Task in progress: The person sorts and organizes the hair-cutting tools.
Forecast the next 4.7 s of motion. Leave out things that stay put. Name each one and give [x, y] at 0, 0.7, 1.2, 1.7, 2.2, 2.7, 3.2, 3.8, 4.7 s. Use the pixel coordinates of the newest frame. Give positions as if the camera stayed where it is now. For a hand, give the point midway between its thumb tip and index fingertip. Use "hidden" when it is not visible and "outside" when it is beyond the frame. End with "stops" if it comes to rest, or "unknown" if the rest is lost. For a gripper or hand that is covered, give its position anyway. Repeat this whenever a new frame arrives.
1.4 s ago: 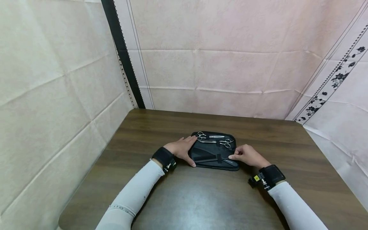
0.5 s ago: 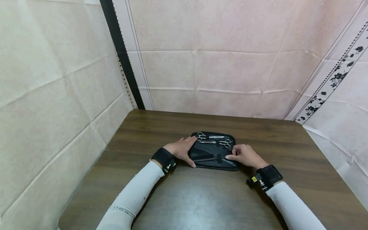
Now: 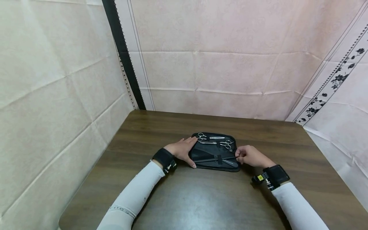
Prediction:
black zippered tool case: hidden hidden [215, 152] [215, 152] [215, 152] [215, 152] [215, 150] [215, 146] [215, 144]
right hand: [236, 158] [235, 155] [237, 149] [234, 138] [232, 137] [231, 137] [232, 135] [232, 129] [234, 128]

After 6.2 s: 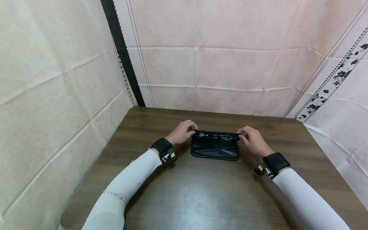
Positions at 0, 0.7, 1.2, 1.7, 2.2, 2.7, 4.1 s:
left hand: [195, 131] [195, 138] [194, 144] [194, 148] [193, 151] [194, 153] [219, 149]
right hand: [238, 135] [238, 141] [238, 146] [237, 146] [236, 149] [236, 151] [238, 148]

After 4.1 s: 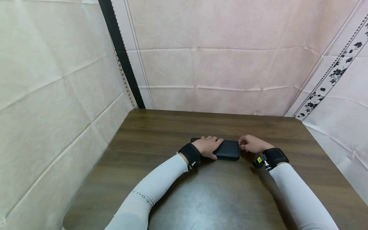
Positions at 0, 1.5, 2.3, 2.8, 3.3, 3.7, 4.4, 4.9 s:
left hand: [220, 149] [220, 149] [220, 149] [220, 139] [220, 138] [220, 139] [220, 140] [219, 144]

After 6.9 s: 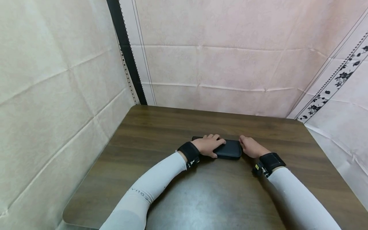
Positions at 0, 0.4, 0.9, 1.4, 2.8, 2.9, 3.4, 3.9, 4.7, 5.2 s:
right hand: [239, 145] [240, 146] [240, 146] [242, 146] [244, 149] [243, 149] [244, 151] [243, 152] stops

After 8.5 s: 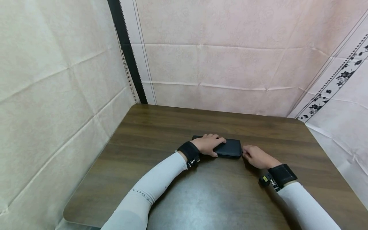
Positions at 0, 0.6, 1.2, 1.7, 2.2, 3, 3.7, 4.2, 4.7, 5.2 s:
left hand: [222, 149] [221, 149] [222, 149] [222, 149] [221, 149] [221, 150] [222, 161] stops
right hand: [243, 155] [243, 157] [243, 159] [242, 160] [242, 159] [236, 144] [228, 137] stops

